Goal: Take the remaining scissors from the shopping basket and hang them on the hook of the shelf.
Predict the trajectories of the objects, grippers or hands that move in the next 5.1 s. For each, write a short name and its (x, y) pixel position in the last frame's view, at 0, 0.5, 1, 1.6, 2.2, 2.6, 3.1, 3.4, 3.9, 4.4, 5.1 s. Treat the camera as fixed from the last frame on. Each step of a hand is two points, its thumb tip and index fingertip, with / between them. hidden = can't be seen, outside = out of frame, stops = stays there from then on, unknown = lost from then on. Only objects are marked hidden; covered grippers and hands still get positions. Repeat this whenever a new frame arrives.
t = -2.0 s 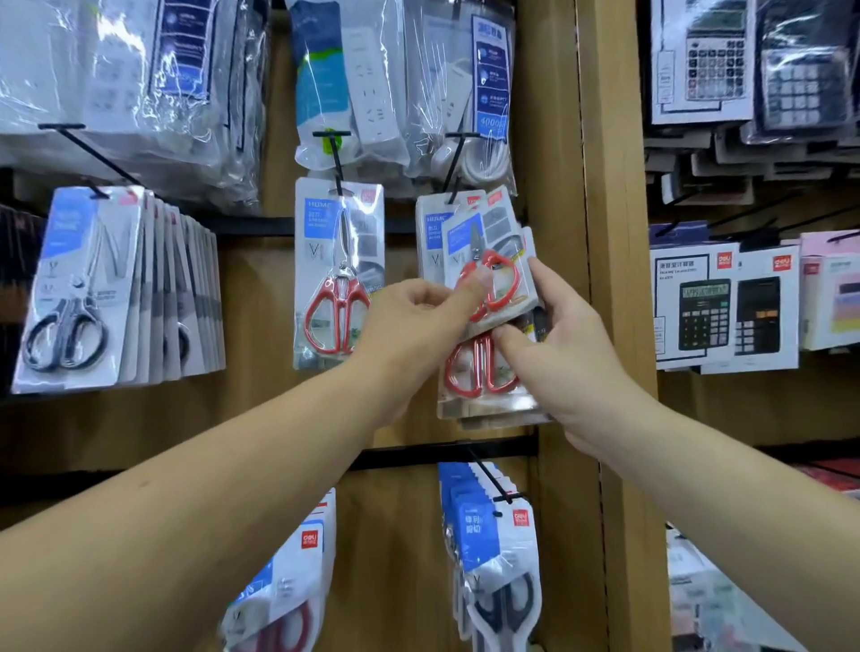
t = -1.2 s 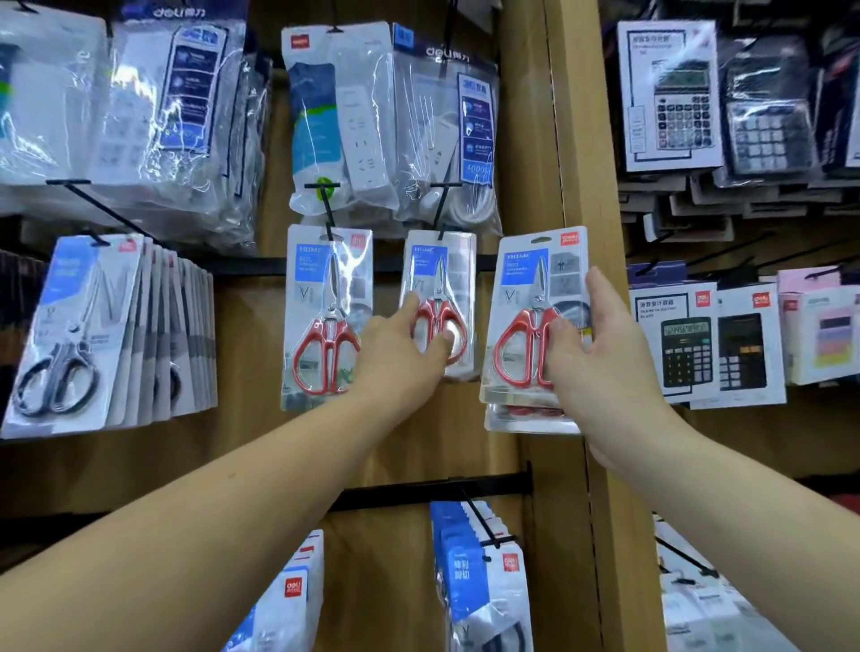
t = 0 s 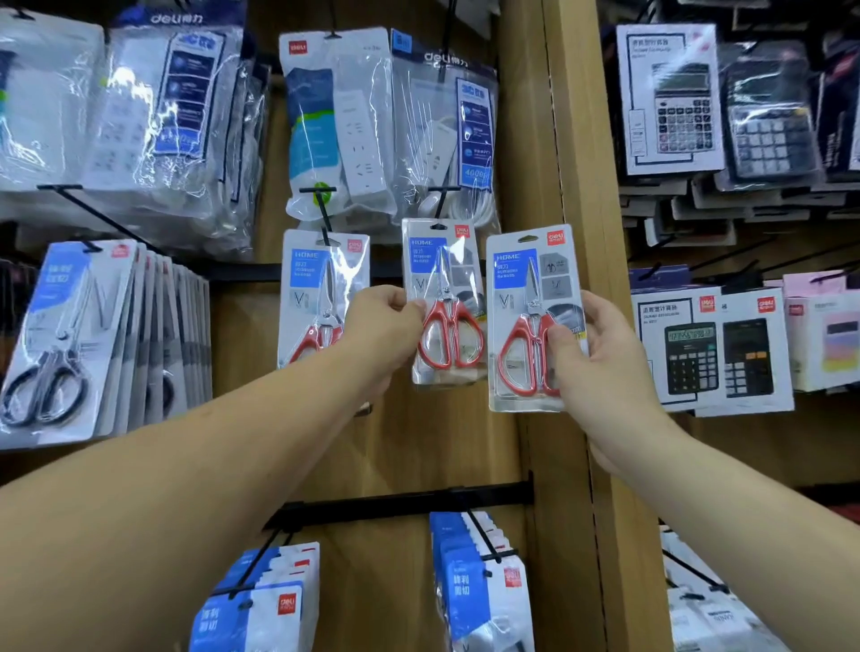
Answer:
packaged red-handled scissors: (445, 298) (437, 314) (443, 369) (443, 369) hidden hidden hidden hidden hidden hidden hidden
packaged red-handled scissors: (535, 319) (504, 314) (444, 281) (438, 288) (431, 319) (421, 327) stops
left hand: (422, 295)/(425, 304) (426, 316)/(406, 308) (441, 310)/(434, 269) (427, 307)/(431, 274) (426, 366)/(423, 349) (352, 529)/(357, 495) outside unknown
right hand: (552, 321)/(563, 287) (520, 313)/(526, 285) (457, 287)/(472, 246) (445, 284)/(470, 256) (445, 334)/(458, 306) (387, 475)/(398, 495) outside unknown

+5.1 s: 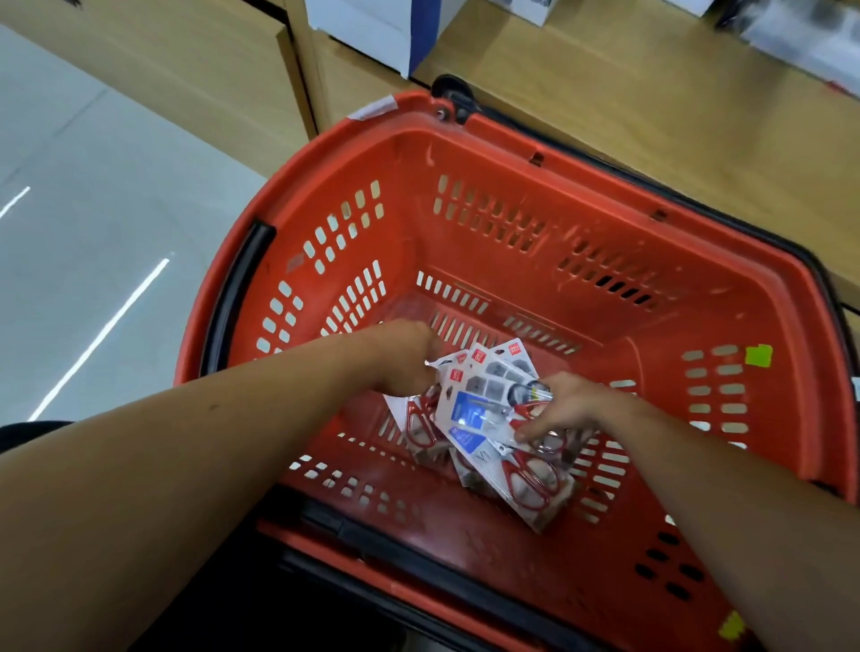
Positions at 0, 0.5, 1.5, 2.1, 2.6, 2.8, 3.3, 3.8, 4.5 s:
packaged red-handled scissors: (497, 422) (467, 449) (661, 332) hidden hidden hidden hidden hidden hidden
left hand: (441, 371)/(438, 367) (443, 375)/(438, 355) (504, 368)/(522, 327) unknown
right hand: (521, 443)/(524, 414) (476, 475)/(510, 408) (639, 363)/(626, 320) unknown

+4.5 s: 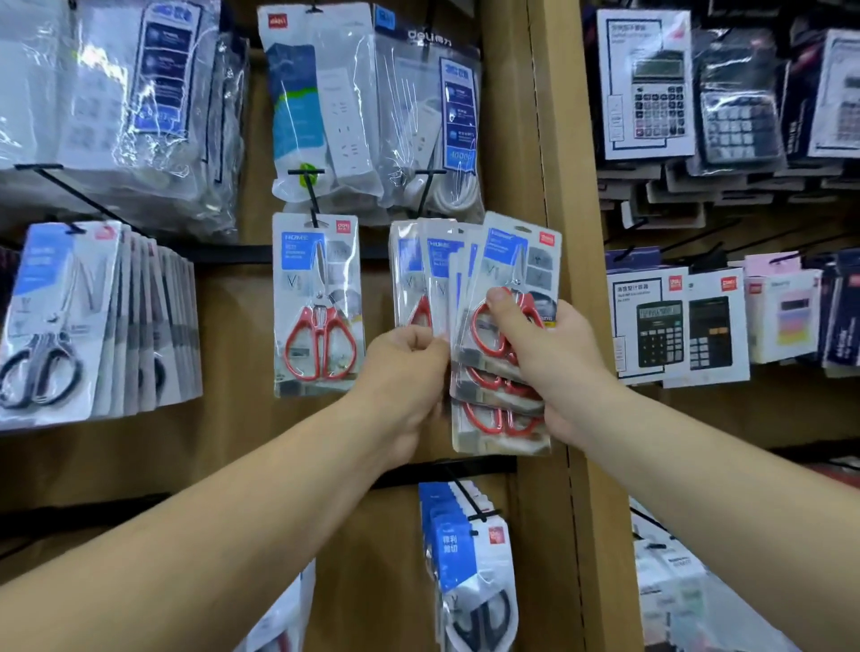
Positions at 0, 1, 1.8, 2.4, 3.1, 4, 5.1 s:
packaged red-handled scissors: (441, 296) (444, 278) (414, 287) (414, 287) hidden hidden hidden
packaged red-handled scissors: hidden (475, 329) (454, 329) (448, 303) (431, 275) (435, 286) (418, 289)
packaged red-handled scissors: (500, 417) (539, 431) (508, 424) (485, 420) (526, 423) (539, 438) (500, 427)
packaged red-handled scissors: (497, 383) (526, 387) (500, 382) (492, 379) (514, 379) (524, 391) (491, 378)
packaged red-handled scissors: (512, 296) (535, 294) (505, 292) (516, 293) (529, 288) (529, 293) (505, 296)
left hand: (443, 337)/(453, 354) (423, 305)/(425, 308) (444, 344)/(466, 370) (444, 325)/(441, 327) (407, 275)/(405, 280) (416, 287)/(417, 308) (443, 385)/(464, 383)
right hand: (489, 294)/(502, 300) (513, 296)/(538, 283) (484, 293)/(510, 280) (497, 286)/(522, 290) (503, 289)/(533, 279) (505, 294)/(532, 280) (483, 290)/(506, 288)

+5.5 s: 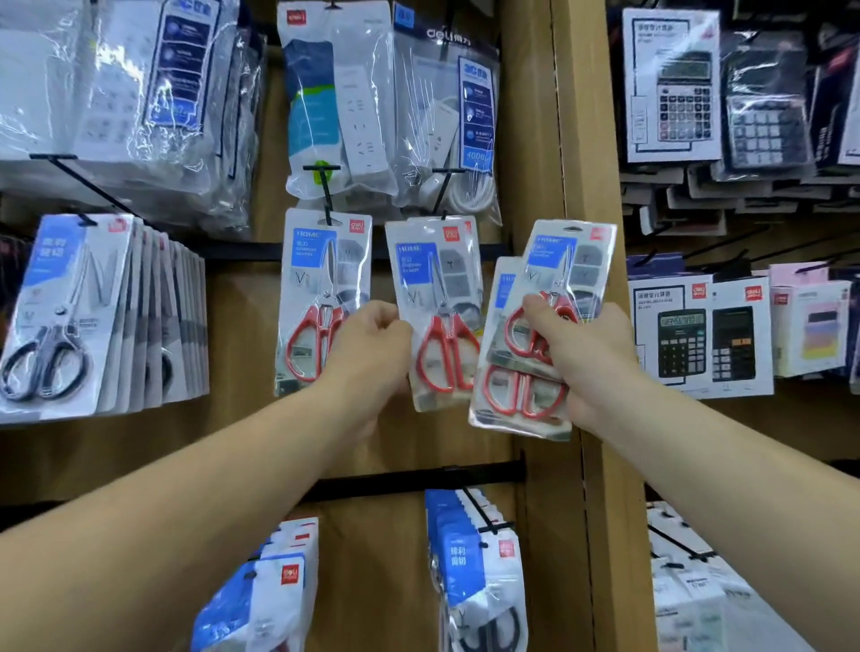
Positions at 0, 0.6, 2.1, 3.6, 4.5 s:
packaged red-handled scissors: (439, 313) (450, 290) (462, 332) hidden hidden
packaged red-handled scissors: (519, 383) (554, 399) (438, 267) hidden hidden
packaged red-handled scissors: (554, 298) (563, 303) (542, 351) (444, 292) hidden
left hand: (408, 324)/(423, 323) (421, 285)/(427, 301) (414, 285)/(406, 243) (460, 350)/(425, 285) outside
right hand: (521, 295)/(545, 297) (554, 295)/(560, 299) (567, 298)/(569, 302) (453, 284)/(480, 258) outside

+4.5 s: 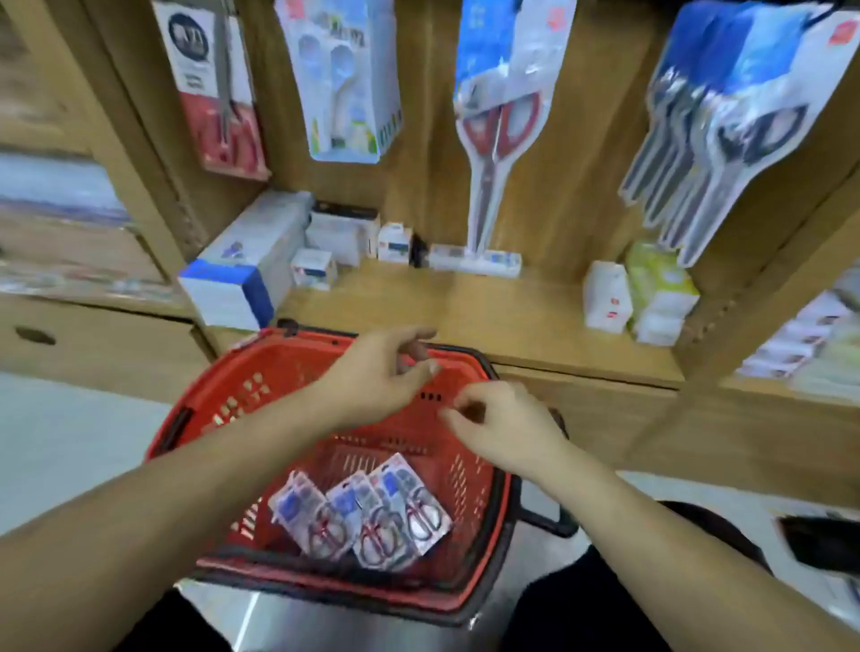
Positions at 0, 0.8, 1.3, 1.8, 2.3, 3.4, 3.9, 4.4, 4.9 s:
packaged red-handled scissors: hidden hidden hidden hidden hidden (308, 415) (371, 282) (543, 106) outside
packaged red-handled scissors: hidden hidden hidden hidden hidden hidden (436, 323) (583, 169) outside
packaged red-handled scissors: hidden hidden hidden hidden hidden (366, 456) (469, 402) (611, 297) outside
packaged red-handled scissors: (368, 522) (380, 521) (389, 507) (337, 503) (331, 537) (355, 383) (482, 314) (692, 143) hidden
left hand: (430, 367)/(432, 334) (303, 491)/(302, 470) (305, 489)/(301, 468) (289, 475)/(299, 454) (288, 478)/(282, 453) (327, 436)/(346, 435) (388, 371)/(384, 346) (535, 226)/(548, 201) outside
right hand: (439, 411)/(453, 423) (383, 517)/(422, 485) (395, 513)/(413, 493) (344, 512)/(344, 495) (311, 541)/(327, 510) (344, 422)/(351, 397) (449, 355)/(464, 332) (593, 213)/(636, 168) outside

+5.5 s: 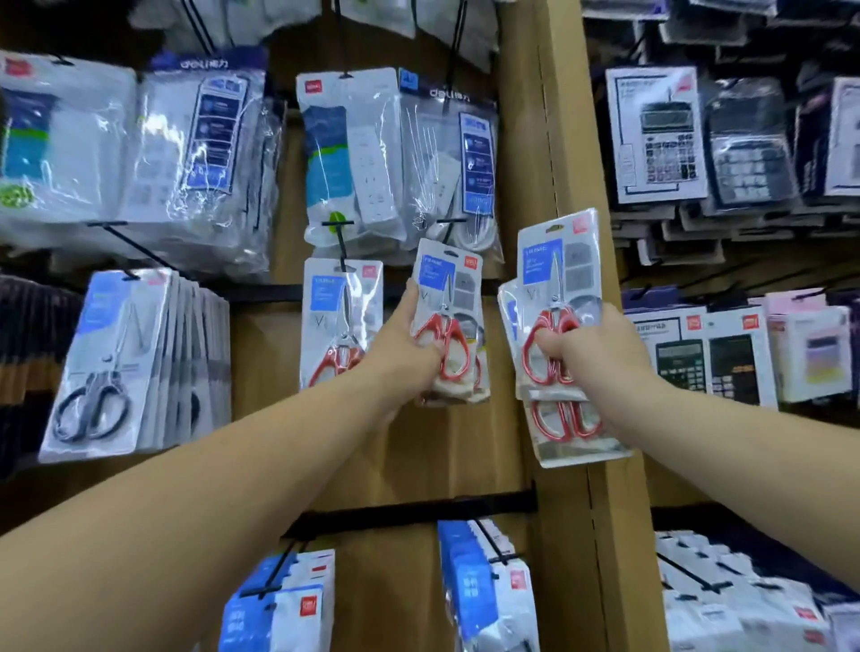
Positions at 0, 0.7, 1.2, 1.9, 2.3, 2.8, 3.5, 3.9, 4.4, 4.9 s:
packaged red-handled scissors: (445, 317) (430, 306) (430, 306) (430, 306) hidden hidden hidden hidden hidden hidden
packaged red-handled scissors: (511, 336) (465, 321) (450, 334) (453, 346) (461, 359) (448, 333) (425, 299) (425, 299) hidden hidden
packaged red-handled scissors: (564, 407) (523, 398) (502, 386) (500, 396) (526, 407) (552, 421) (478, 377) (470, 349) (446, 331) (422, 324)
packaged red-handled scissors: (560, 304) (521, 300) (524, 296) (518, 298) (534, 298) (563, 320) (518, 309) (548, 293) (508, 336) (466, 319)
left hand: (441, 340)/(416, 275) (469, 342)/(482, 369) (455, 345)/(457, 347) (451, 323)/(487, 326) (482, 365)/(460, 352) (458, 333)/(430, 285) (463, 353)/(451, 333) (458, 377)/(436, 304) (452, 346)/(434, 292) (419, 319)/(423, 297)
right hand: (535, 335)/(554, 315) (496, 325)/(504, 306) (500, 317)/(513, 309) (494, 319)/(492, 319) (500, 323)/(502, 318) (545, 339)/(550, 325) (501, 320)/(506, 311) (524, 308)/(533, 298) (500, 349)/(518, 303) (459, 330)/(473, 286)

